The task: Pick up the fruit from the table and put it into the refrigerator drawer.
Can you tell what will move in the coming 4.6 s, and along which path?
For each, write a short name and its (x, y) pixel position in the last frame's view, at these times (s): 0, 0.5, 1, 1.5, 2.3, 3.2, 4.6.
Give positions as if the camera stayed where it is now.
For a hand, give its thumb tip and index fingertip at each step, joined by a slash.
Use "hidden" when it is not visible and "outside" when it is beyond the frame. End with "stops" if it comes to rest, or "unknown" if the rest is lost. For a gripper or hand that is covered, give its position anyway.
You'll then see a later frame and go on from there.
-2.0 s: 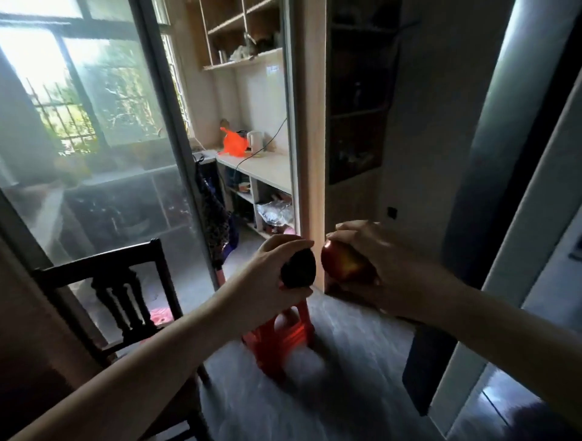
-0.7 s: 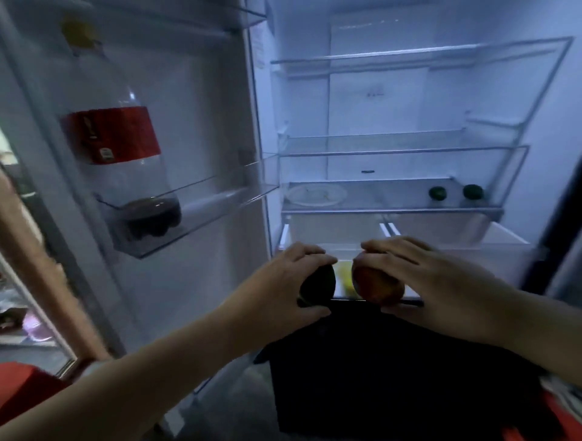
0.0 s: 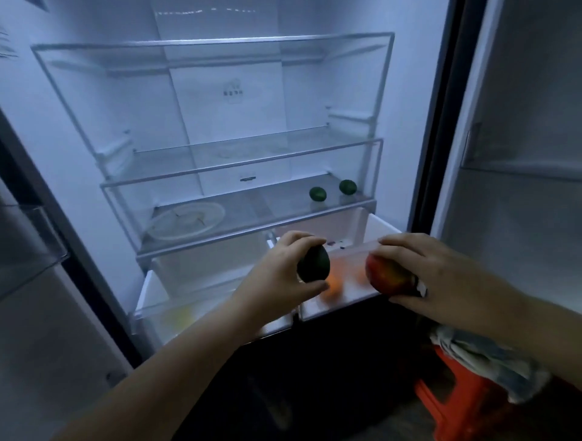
green lime: (314, 264) (286, 204) (299, 201) (305, 198) stops
red and yellow tomato-like fruit: (390, 273) (342, 214) (342, 201) (336, 158) (324, 134) (308, 133) (309, 132)
left hand: (329, 284)/(326, 240) (293, 212)/(291, 188) (307, 207)/(301, 187) (310, 201)/(303, 187) (310, 200)/(302, 187) (311, 199)/(299, 186) (306, 228)/(290, 217)
right hand: (389, 304)/(371, 249) (339, 228)/(328, 199) (338, 211)/(331, 187) (334, 168)/(331, 144) (321, 141)/(323, 119) (306, 137)/(306, 117) (305, 206)/(304, 184)

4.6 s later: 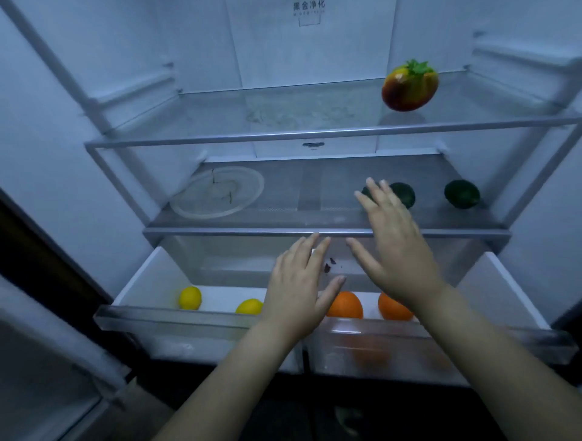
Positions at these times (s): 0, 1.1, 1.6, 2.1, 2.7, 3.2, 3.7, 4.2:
clear fridge drawer with lemons: (218, 305) (215, 301) (217, 300) (217, 297) (220, 290) (225, 280) (231, 270) (230, 268)
clear fridge drawer with oranges: (427, 314) (422, 315) (420, 318) (418, 318) (412, 304) (405, 284) (400, 273) (399, 270)
left hand: (340, 273)/(325, 240) (282, 370)/(272, 321) (275, 344)/(276, 321) (279, 329)/(281, 308) (283, 304)/(285, 283) (285, 280)/(288, 259) (290, 282)/(286, 245) (291, 282)/(285, 241)
right hand: (349, 235)/(359, 193) (325, 364)/(318, 331) (324, 346)/(320, 330) (324, 340)/(317, 320) (323, 310)/(317, 292) (325, 282)/(318, 262) (329, 272)/(323, 246) (325, 282)/(325, 245)

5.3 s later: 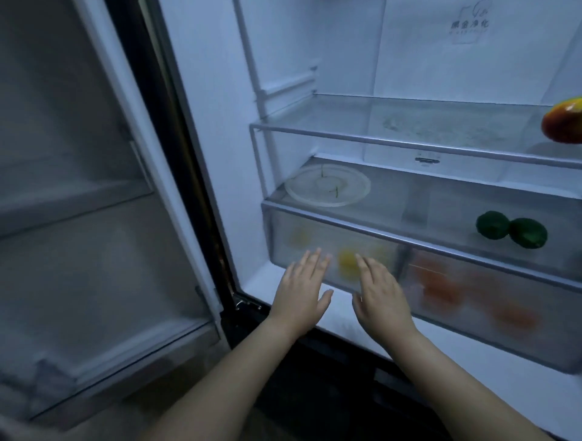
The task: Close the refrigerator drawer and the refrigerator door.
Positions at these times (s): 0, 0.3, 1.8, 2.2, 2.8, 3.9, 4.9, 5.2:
black fridge door with cola bottle: (86, 209) (86, 209) (86, 209) (37, 254) outside (154, 259) (268, 161) (266, 162)
left hand: (330, 289)/(325, 255) (213, 353)/(198, 312) outside/(10, 432) outside outside outside (322, 340)/(344, 294) (325, 331)/(348, 288)
right hand: (357, 303)/(359, 262) (248, 349)/(239, 310) outside/(41, 411) outside/(87, 434) outside outside (371, 324)/(373, 286) (374, 321)/(372, 284)

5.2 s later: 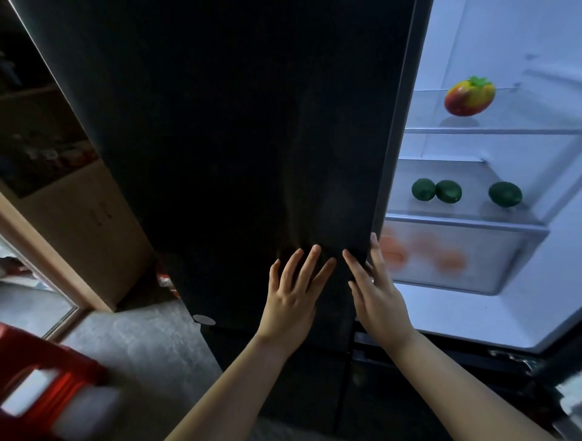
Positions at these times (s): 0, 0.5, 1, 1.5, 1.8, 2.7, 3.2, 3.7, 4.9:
black fridge door with cola bottle: (236, 155) (368, 325) stops
black fridge door with empty shelves: (573, 400) (573, 400) (573, 400) (573, 400) (573, 400) outside outside outside (566, 218)
left hand: (310, 302)/(325, 258) (325, 352)/(329, 302) outside outside outside outside outside outside outside
right hand: (351, 283)/(345, 250) (372, 353)/(381, 314) outside outside outside outside unknown

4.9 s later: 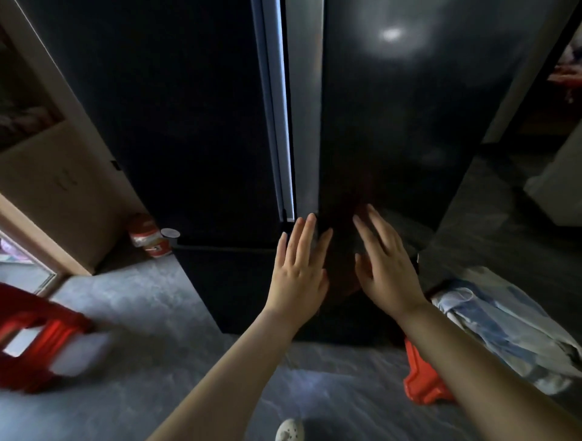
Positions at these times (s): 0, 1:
black fridge door with empty shelves: (409, 118) (378, 83)
left hand: (322, 271)/(324, 229) (289, 185)/(290, 152)
right hand: (358, 256)/(359, 215) (317, 197)/(313, 159)

